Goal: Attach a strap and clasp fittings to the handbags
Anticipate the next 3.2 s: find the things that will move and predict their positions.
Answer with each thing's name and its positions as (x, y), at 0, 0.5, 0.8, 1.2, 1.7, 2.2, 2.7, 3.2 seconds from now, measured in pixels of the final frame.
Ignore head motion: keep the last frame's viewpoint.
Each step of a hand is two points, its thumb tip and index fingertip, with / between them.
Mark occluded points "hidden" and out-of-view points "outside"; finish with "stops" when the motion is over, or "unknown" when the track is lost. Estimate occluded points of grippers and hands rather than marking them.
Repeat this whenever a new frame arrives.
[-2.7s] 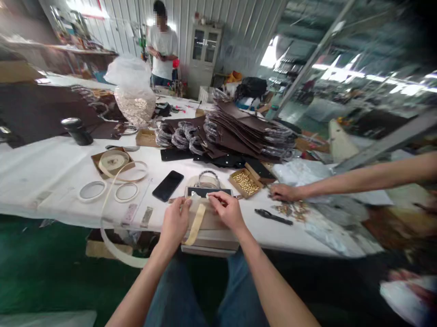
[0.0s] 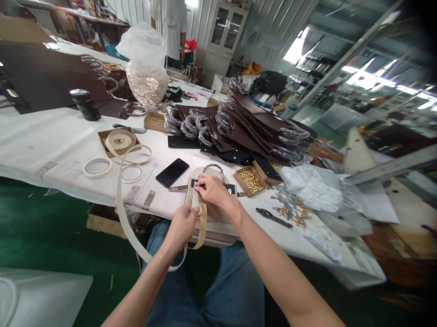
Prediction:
long cream strap with tan backing: (133, 242) (120, 254) (126, 239) (139, 234) (149, 233) stops
left hand: (200, 205)/(199, 214) (191, 216)/(183, 231) (227, 221)/(217, 220) (238, 216)/(233, 224) (240, 209)/(240, 217) (236, 204)/(239, 215) (236, 204)/(239, 215) (240, 207)/(240, 215)
right hand: (198, 187)/(195, 190) (216, 182)/(207, 179) (220, 209)/(217, 208) (236, 207)/(238, 209) (244, 196)/(243, 199) (236, 190)/(238, 190) (233, 191)/(233, 189) (238, 197)/(232, 186)

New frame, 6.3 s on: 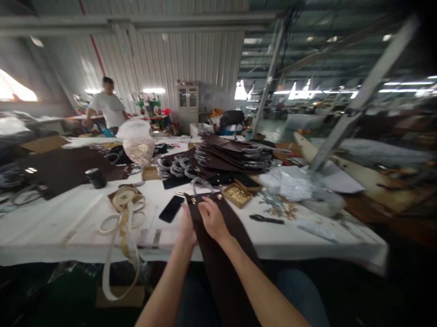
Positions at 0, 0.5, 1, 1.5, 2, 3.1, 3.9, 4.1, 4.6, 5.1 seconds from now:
dark brown handbag panel with gold clasp: (222, 254) (222, 256) (223, 249) (222, 244) (216, 236) stops
small white tape roll: (135, 219) (135, 219) (135, 219) (135, 219) (135, 219) (178, 216) (184, 218) (185, 217) (183, 218) (186, 216)
left hand: (194, 202)/(209, 205) (195, 212)/(194, 219) (181, 288)/(182, 290) (208, 288)/(204, 270) (149, 241)/(152, 238) (178, 220)/(178, 223) (187, 222)/(186, 217) (187, 220)/(189, 215) (189, 220)/(190, 222) (187, 216)/(189, 219)
right hand: (205, 212)/(201, 210) (207, 216)/(205, 209) (203, 218)/(205, 219) (202, 218)/(205, 219) (196, 217)/(198, 219) (191, 218)/(187, 209) (194, 215)/(192, 217) (193, 216)/(191, 218) (194, 216)/(193, 218) (197, 213)/(196, 216)

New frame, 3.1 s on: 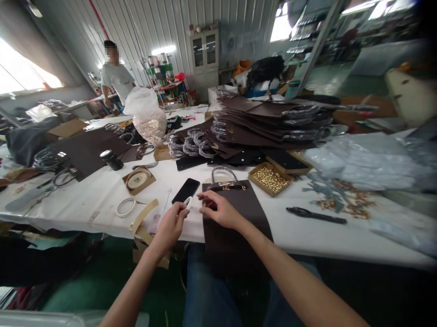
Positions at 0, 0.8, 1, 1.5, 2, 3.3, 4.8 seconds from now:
small white tape roll: (186, 203) (193, 207) (194, 206) (191, 208) (194, 207) (149, 195) (150, 198)
left hand: (186, 210)/(186, 212) (197, 212)/(196, 205) (197, 210)/(199, 202) (199, 210)/(201, 212) (196, 205)/(199, 208) (164, 198)/(156, 183) (220, 199)/(228, 185)
right hand: (201, 209)/(196, 197) (205, 205)/(203, 207) (204, 206)/(202, 208) (205, 205)/(203, 208) (209, 203)/(208, 207) (231, 194)/(236, 181) (240, 193)/(230, 187)

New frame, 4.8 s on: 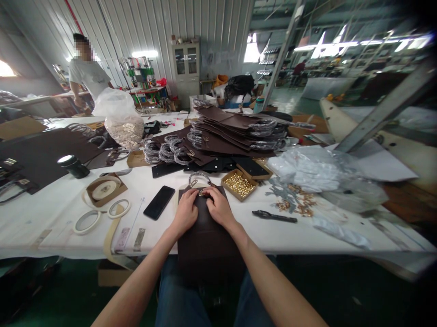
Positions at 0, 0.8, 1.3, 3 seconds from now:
left hand: (193, 206)/(201, 192) (195, 207)/(204, 191) (195, 207)/(203, 191) (193, 204)/(190, 186)
right hand: (210, 200)/(202, 194) (211, 200)/(204, 193) (208, 196)/(205, 185) unknown

